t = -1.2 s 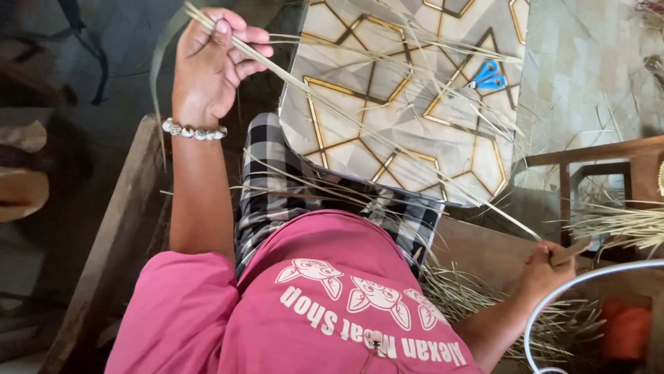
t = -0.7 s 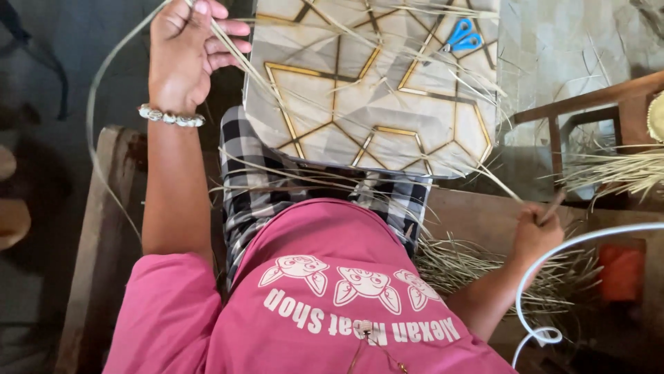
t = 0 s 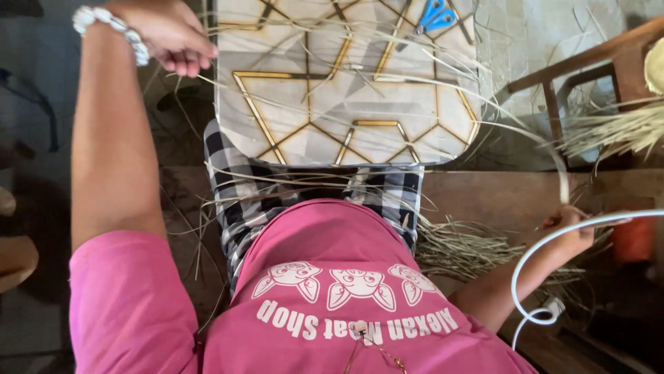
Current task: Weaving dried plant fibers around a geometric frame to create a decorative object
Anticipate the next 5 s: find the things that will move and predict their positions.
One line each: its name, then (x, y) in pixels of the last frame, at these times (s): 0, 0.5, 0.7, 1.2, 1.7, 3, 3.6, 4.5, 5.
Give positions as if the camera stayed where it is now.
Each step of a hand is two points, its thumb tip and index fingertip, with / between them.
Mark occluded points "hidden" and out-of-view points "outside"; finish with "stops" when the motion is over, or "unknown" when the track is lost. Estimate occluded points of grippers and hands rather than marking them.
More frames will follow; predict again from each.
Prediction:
long dried plant fiber strip: (441, 88) (484, 72) (491, 76) (426, 91) (394, 107) (247, 140) (256, 169) (253, 174) (251, 178)
wooden-handled knife: (583, 221) (560, 220) (562, 223) (460, 205) (437, 217) (398, 182) (388, 229) (414, 223) (428, 211)
left hand: (217, 49)/(205, 66) (289, 40)/(295, 43) (341, 83)/(346, 91) (429, 171)/(450, 162) (411, 154)/(406, 162) (213, 146)/(216, 132) (201, 104)/(223, 109) (118, 93)/(126, 82) (76, 108)/(103, 119)
right hand: (563, 212)/(565, 214) (556, 204)/(557, 207) (558, 207)/(561, 211) (429, 207)/(434, 188) (408, 227)/(407, 217) (379, 170)/(385, 181) (370, 233)/(360, 224) (397, 230)/(394, 230) (406, 212)/(404, 212)

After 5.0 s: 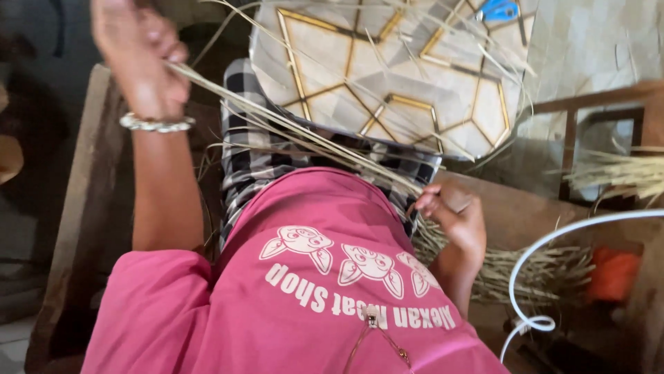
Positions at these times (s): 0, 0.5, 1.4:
long dried plant fiber strip: (278, 123) (266, 127) (361, 148)
wooden-handled knife: (446, 201) (485, 175) (403, 110)
left hand: outside/(133, 16) (161, 40)/(175, 38) (370, 159)/(370, 123)
right hand: (424, 197)/(421, 197) (458, 166)/(461, 160) (412, 107)/(417, 100)

